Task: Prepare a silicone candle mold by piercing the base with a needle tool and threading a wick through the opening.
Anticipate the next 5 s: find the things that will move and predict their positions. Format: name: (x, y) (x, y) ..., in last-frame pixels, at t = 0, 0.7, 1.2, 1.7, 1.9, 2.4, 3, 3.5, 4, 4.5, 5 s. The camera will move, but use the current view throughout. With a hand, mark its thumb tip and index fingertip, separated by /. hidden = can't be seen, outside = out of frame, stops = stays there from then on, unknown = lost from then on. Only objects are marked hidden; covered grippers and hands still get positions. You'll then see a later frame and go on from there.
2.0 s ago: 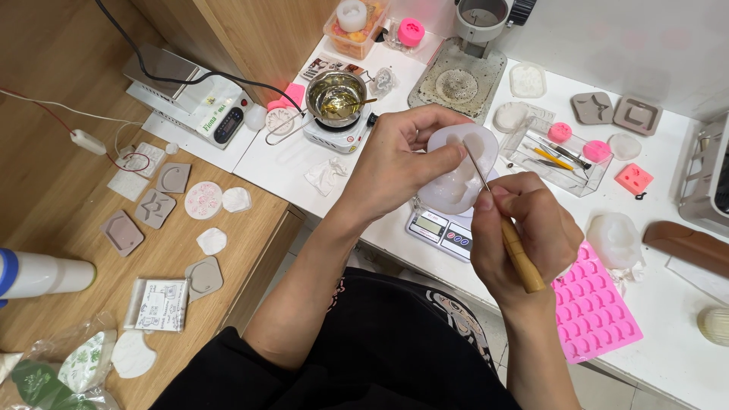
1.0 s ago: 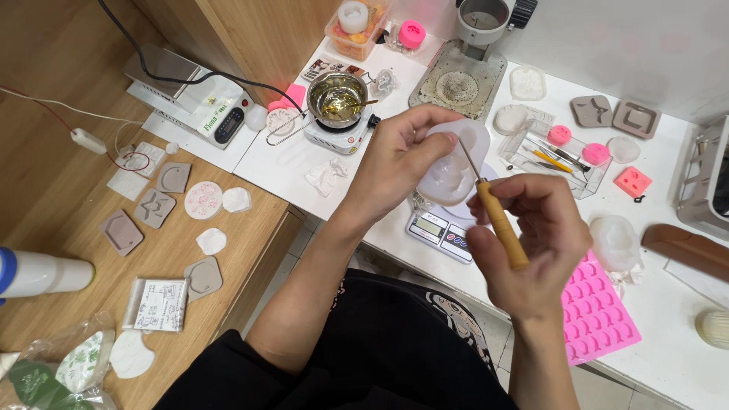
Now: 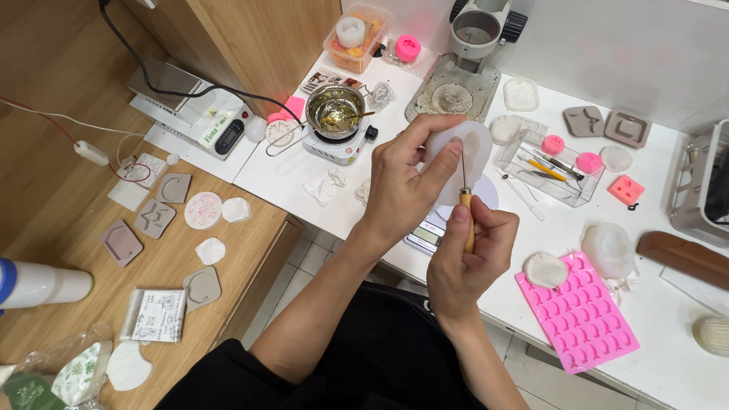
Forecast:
translucent white silicone candle mold: (459, 159) (473, 163) (499, 171) (505, 182) (504, 180) (497, 171) (489, 177) (458, 162) (452, 162) stops
wooden-handled needle tool: (466, 207) (483, 215) (503, 222) (509, 232) (509, 230) (507, 225) (503, 228) (488, 193) (493, 211) (498, 212) (497, 216)
left hand: (456, 145)/(462, 123) (475, 174)/(478, 133) (497, 200)/(499, 148) (502, 212)/(502, 161) (502, 209)/(503, 158) (490, 192)/(505, 168) (479, 192)/(485, 169) (447, 145)/(449, 129) (440, 143)/(445, 133) stops
right hand: (465, 204)/(469, 203) (479, 214)/(489, 199) (500, 234)/(514, 229) (507, 245)/(521, 240) (507, 243)/(522, 238) (507, 234)/(522, 228) (504, 235)/(517, 235) (469, 181)/(491, 178) (480, 197)/(502, 202) (485, 197)/(509, 204) (484, 199)/(506, 209)

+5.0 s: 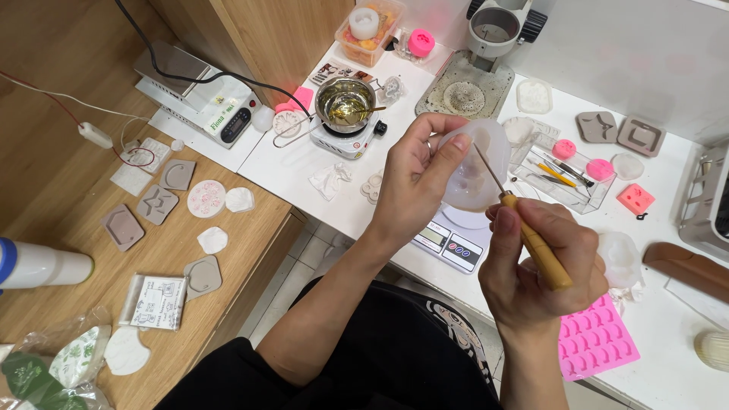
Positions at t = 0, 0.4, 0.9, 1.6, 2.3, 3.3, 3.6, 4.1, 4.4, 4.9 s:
translucent white silicone candle mold: (475, 164) (475, 165) (476, 166) (472, 166) (465, 167) (477, 168) (482, 164) (504, 189) (510, 187) (511, 189)
wooden-handled needle tool: (521, 220) (522, 222) (524, 225) (519, 220) (507, 213) (508, 252) (494, 230) (505, 229) stops
left hand: (464, 144)/(468, 132) (463, 145)/(467, 133) (463, 147)/(468, 134) (460, 146)/(468, 133) (455, 147)/(462, 130) (471, 173)/(449, 147) (473, 178)/(464, 164) (497, 215)/(505, 213) (506, 214)/(514, 205) (504, 216)/(512, 199)
right hand: (508, 202)/(531, 213) (510, 202)/(531, 211) (511, 206)/(535, 217) (506, 201)/(527, 210) (492, 194)/(514, 201) (507, 266)/(513, 241) (497, 243)/(499, 219) (507, 242)/(518, 234) (512, 239)/(519, 234) (514, 235)/(521, 237)

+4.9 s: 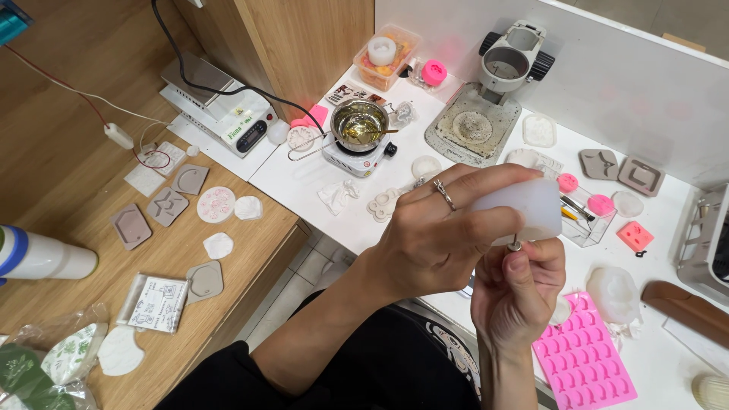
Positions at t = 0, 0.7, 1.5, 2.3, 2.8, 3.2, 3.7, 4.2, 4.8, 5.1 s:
translucent white silicone candle mold: (521, 211) (457, 165) (470, 180) (467, 181) (467, 182) (466, 182) (465, 179) (465, 169) (486, 154) (489, 153)
wooden-handled needle tool: (515, 246) (515, 245) (515, 230) (516, 236) (513, 234) (512, 234) (507, 227) (495, 209) (506, 205) (502, 209)
left hand: (513, 236)/(522, 220) (448, 148)/(442, 131) (463, 161)/(470, 143) (459, 161)/(467, 145) (459, 163)/(465, 146) (458, 163)/(464, 146) (459, 162)/(464, 144) (458, 147)/(466, 135) (478, 131)/(486, 117) (483, 132)/(493, 120)
right hand: (520, 257)/(526, 259) (504, 237)/(518, 241) (502, 213)/(506, 213) (503, 218)/(510, 216) (500, 218)/(503, 221) (500, 218)/(503, 221) (496, 211)/(500, 214) (489, 194)/(486, 196) (503, 184)/(499, 187) (500, 185)/(500, 188)

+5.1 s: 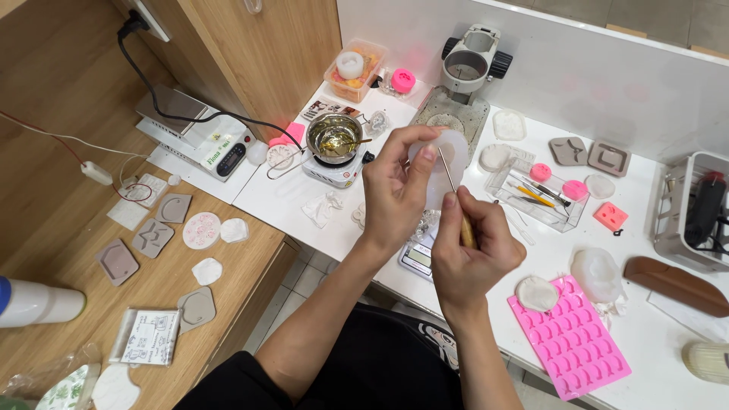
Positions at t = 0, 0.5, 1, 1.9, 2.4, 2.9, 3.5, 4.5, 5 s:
translucent white silicone candle mold: (441, 164) (493, 200) (494, 204) (488, 203) (504, 216) (509, 217) (467, 191) (427, 168) (427, 169)
wooden-handled needle tool: (461, 215) (495, 243) (498, 245) (503, 257) (510, 265) (513, 264) (494, 246) (471, 220) (472, 223)
left hand: (432, 145)/(441, 134) (497, 232)/(502, 206) (499, 228)/(500, 210) (483, 214)/(461, 200) (497, 228)/(481, 205) (503, 250)/(499, 215) (458, 187)/(444, 173) (412, 148)/(416, 132) (411, 149)/(421, 132)
right hand: (457, 193)/(456, 196) (500, 259)/(503, 257) (502, 260)/(506, 260) (509, 271)/(519, 276) (518, 284)/(522, 282) (520, 285)/(524, 282) (503, 255)/(514, 254) (460, 210)/(463, 197) (459, 211)/(464, 200)

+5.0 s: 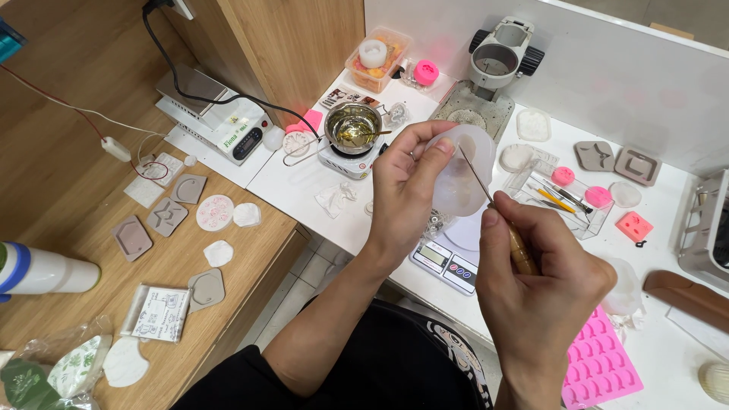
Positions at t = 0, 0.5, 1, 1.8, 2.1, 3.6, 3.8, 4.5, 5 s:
translucent white silicone candle mold: (461, 170) (457, 172) (459, 173) (459, 177) (459, 178) (505, 190) (507, 191) (437, 156) (464, 211)
wooden-handled needle tool: (508, 228) (504, 228) (507, 229) (504, 231) (501, 229) (500, 239) (503, 241) (476, 247) (537, 245)
left hand: (446, 148)/(456, 130) (444, 149)/(453, 133) (446, 150)/(454, 134) (444, 156)/(453, 139) (447, 159)/(455, 138) (491, 204)/(505, 191) (493, 204)/(506, 190) (429, 154)/(427, 128) (460, 199)/(467, 193)
right hand: (495, 215)/(501, 204) (494, 214)/(499, 204) (496, 216)/(501, 206) (493, 217)/(497, 205) (491, 213)/(496, 203) (502, 247)/(511, 241) (506, 248)/(514, 245) (469, 240)/(473, 235) (537, 248)/(543, 246)

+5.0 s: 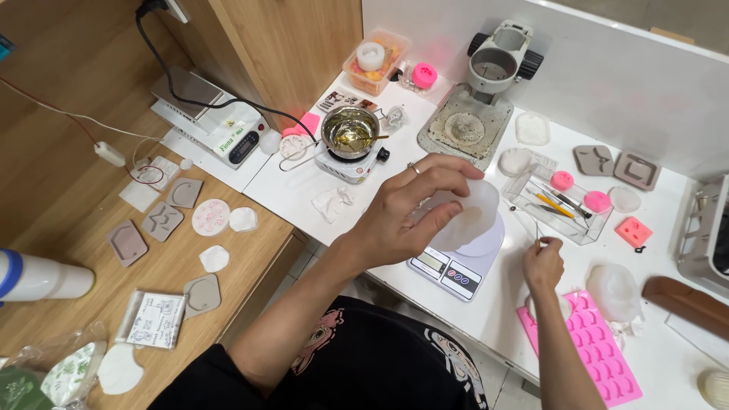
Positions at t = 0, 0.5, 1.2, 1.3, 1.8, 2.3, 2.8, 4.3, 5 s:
translucent white silicone candle mold: (464, 214) (493, 229) (522, 225) (525, 227) (481, 221) (481, 235) (486, 221) (532, 201) (513, 184)
wooden-handled needle tool: (538, 243) hidden hidden hidden (516, 244) stops
curved metal tweezers: (558, 202) (558, 202) (558, 202) (558, 202) (558, 202) (558, 202) (558, 202) (602, 231) (563, 185)
left hand: (459, 202)/(467, 196) (492, 234)/(498, 214) (523, 224)/(534, 188) (526, 227)/(538, 194) (486, 218)/(490, 191) (492, 237)/(488, 212) (494, 220)/(493, 197) (561, 190)/(547, 193) (508, 165)/(524, 154)
right hand: (537, 245)/(544, 243) (510, 256)/(521, 193) (527, 241)/(545, 220) (529, 245)/(547, 222) (613, 224)/(617, 215) (554, 209)/(552, 209) (543, 213)/(540, 212) (599, 240)/(595, 235) (568, 201)/(571, 179)

